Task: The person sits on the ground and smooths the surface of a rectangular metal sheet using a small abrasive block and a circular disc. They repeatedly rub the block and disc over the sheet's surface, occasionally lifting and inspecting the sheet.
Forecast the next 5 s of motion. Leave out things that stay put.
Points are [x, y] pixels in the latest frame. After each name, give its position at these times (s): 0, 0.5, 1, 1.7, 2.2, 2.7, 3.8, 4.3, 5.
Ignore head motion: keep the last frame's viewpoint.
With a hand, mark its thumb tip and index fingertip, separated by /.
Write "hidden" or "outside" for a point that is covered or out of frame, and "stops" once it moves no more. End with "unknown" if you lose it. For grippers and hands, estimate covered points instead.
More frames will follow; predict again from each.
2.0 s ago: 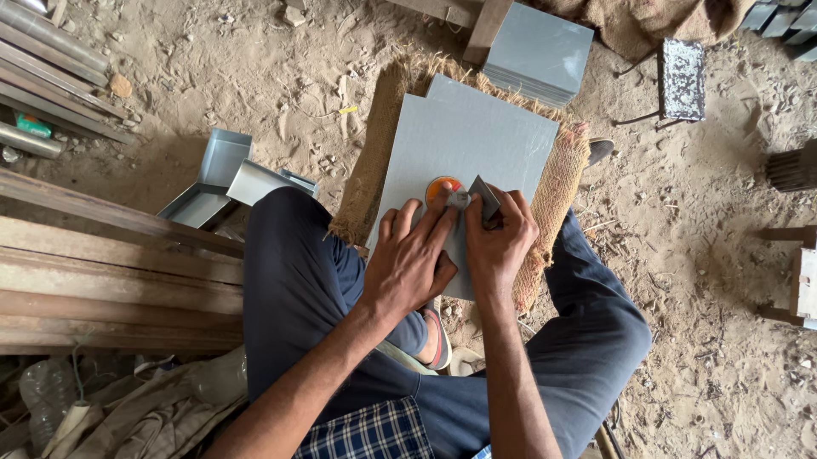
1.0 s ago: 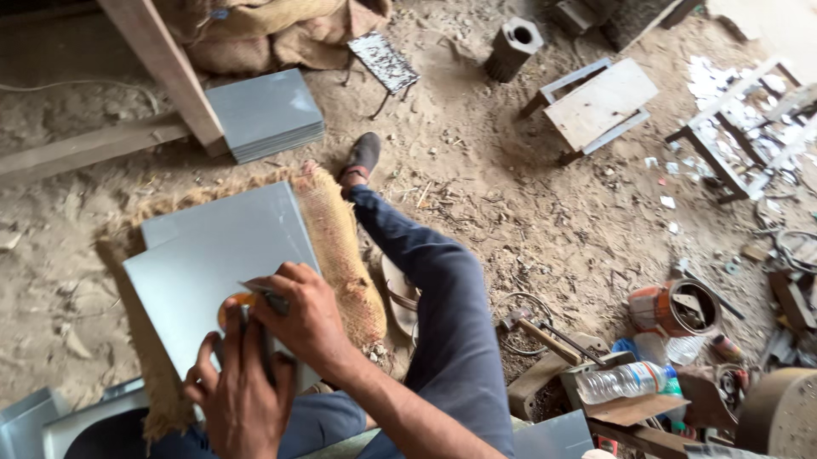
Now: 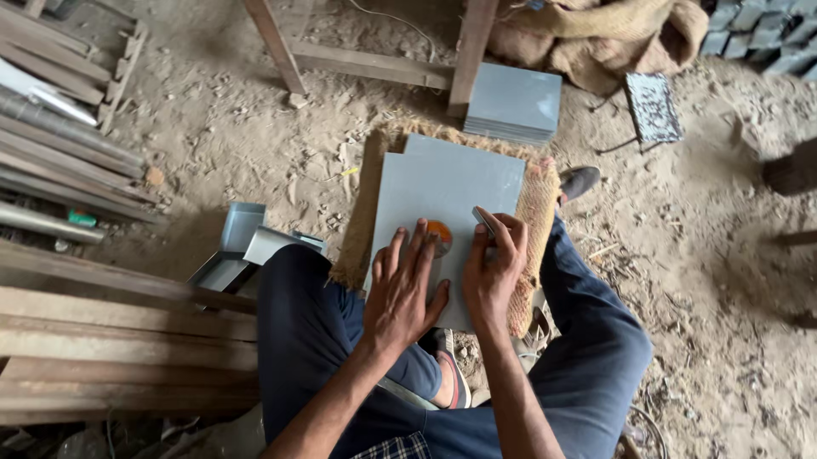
gray metal sheet with round orange label: [440, 240] [451, 249] [458, 275] [457, 244] [460, 239] [455, 244] stops
small gray square block: [485, 223] [490, 232] [525, 228] [501, 185] [505, 172] [504, 201] [508, 198] [504, 209] [502, 198]
left hand: [446, 280]/[430, 230] [460, 290]/[433, 237] [437, 233]/[419, 190] [430, 180]/[424, 143] [439, 171]/[431, 134] [427, 189]/[436, 162] [442, 190]/[437, 209] [437, 197]/[435, 219] [438, 195]/[435, 218]
right hand: [484, 224]/[480, 209] [489, 235]/[489, 216] [522, 232]/[516, 226] [501, 188]/[493, 179] [507, 174]/[502, 164] [509, 200]/[500, 195] [518, 191]/[535, 177] [514, 203]/[506, 201] [511, 196]/[526, 180]

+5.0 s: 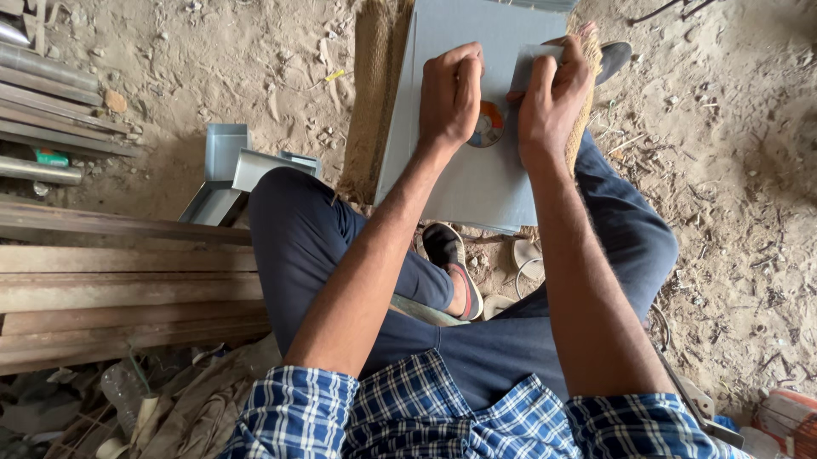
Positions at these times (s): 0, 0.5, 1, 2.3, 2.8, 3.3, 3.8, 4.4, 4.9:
small gray square block: [536, 65] [539, 69] [527, 49] [506, 71] [504, 71] [530, 63] [506, 43] [491, 51] [497, 51]
left hand: [467, 57]/[463, 88] [462, 61]/[461, 89] [448, 50]/[468, 30] [451, 59]/[413, 20] [452, 58]/[414, 20] [450, 60]/[414, 20] [436, 61]/[410, 23] stops
right hand: [548, 58]/[564, 41] [550, 60]/[544, 58] [519, 54]/[527, 54] [497, 76]/[499, 80] [495, 79]/[507, 96] [520, 64]/[526, 37] [495, 54]/[506, 54] [482, 61]/[499, 79] [488, 59]/[502, 80]

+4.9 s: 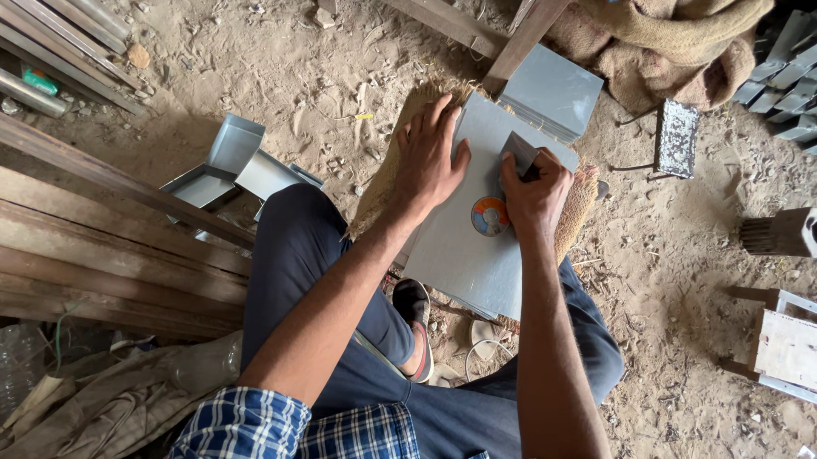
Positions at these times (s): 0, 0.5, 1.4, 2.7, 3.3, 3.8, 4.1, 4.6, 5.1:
small gray square block: [518, 152] [519, 151] [525, 148] [526, 148] [530, 146] [569, 140] [565, 134] [569, 134] [595, 247]
left hand: [465, 146]/[452, 108] [465, 144]/[452, 108] [465, 144]/[452, 107] [465, 144]/[453, 106] [459, 142]/[448, 106] [471, 156]/[499, 115] [472, 162]/[484, 141] [469, 148]/[468, 115] [483, 154]/[485, 99]
right hand: [509, 156]/[515, 176] [508, 155]/[518, 181] [512, 153]/[520, 180] [512, 153]/[520, 166] [522, 148]/[525, 156] [561, 135]/[554, 144] [554, 128]/[546, 140] [561, 132]/[547, 146] [591, 243]/[593, 236]

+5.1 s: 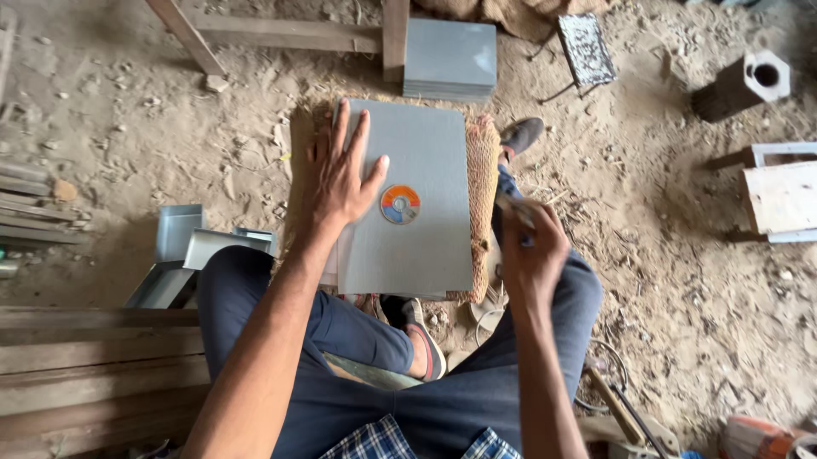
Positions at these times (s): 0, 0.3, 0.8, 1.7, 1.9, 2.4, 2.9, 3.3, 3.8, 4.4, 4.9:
small gray square block: [513, 212] [513, 249] [487, 160] [509, 167] [482, 184] [513, 268] [520, 254] [527, 253] [519, 252] [523, 247] [531, 244]
left hand: [383, 160]/[359, 109] [387, 156]/[365, 106] [386, 157]/[363, 105] [384, 150]/[366, 100] [383, 148]/[364, 97] stops
right hand: [507, 210]/[508, 201] [509, 255]/[509, 247] [492, 158]/[486, 156] [506, 172]/[500, 164] [485, 187]/[475, 177] [515, 269]/[510, 257] [519, 256]/[533, 236] [528, 253]/[533, 233] [518, 259]/[542, 231] [535, 254]/[549, 237] [535, 257]/[554, 237]

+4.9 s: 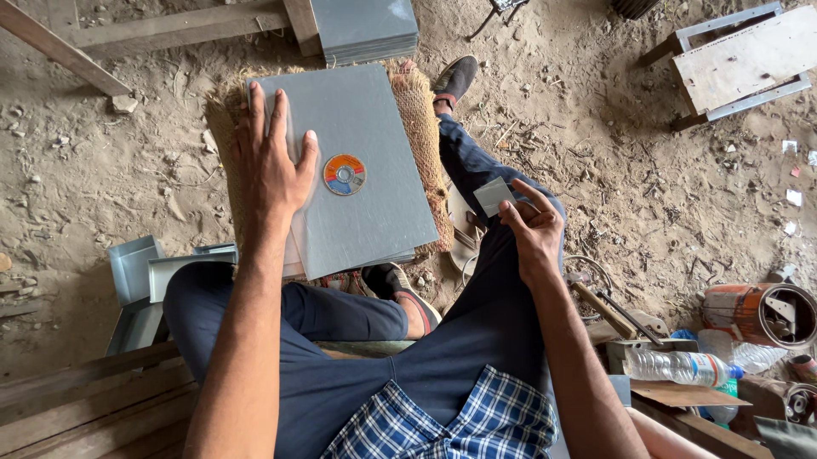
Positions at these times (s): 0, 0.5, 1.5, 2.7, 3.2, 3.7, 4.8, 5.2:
small gray square block: [494, 196] [517, 192] [542, 189] [526, 186] [533, 183] [528, 181] [543, 197] [530, 192]
left hand: [310, 135]/[275, 90] [310, 134]/[277, 88] [308, 133]/[274, 89] [266, 300]/[249, 292] [266, 293]/[290, 286] [281, 298]/[282, 278] [325, 309]/[280, 284] [315, 310]/[277, 283]
right hand: [501, 208]/[515, 182] [531, 198]/[535, 177] [589, 199]/[552, 173] [531, 194]/[536, 170] [535, 189]/[537, 167] [536, 192]/[539, 171] [545, 204]/[549, 170] [532, 199]/[530, 182]

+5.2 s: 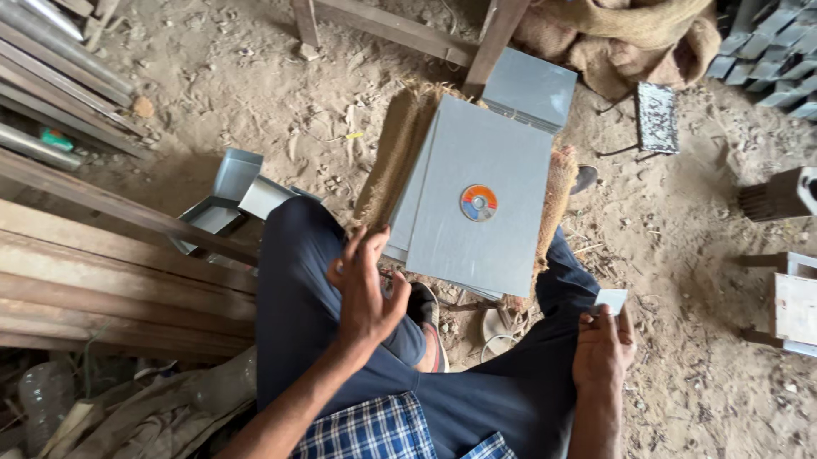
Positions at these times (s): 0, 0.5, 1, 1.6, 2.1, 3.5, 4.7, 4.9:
gray metal sheet with round orange label: [480, 198] [487, 202] [473, 208] [462, 209] stops
small gray square block: [610, 302] [533, 304] [522, 299] [448, 267] [429, 281] stops
left hand: [398, 273]/[386, 232] [413, 278]/[413, 283] [412, 280]/[410, 298] [417, 292]/[420, 284] [397, 275]/[408, 274] [385, 271]/[398, 271] stops
right hand: [609, 309]/[615, 294] [540, 302]/[546, 283] [525, 295]/[535, 280] [463, 283]/[471, 262] [432, 309]/[439, 266] stops

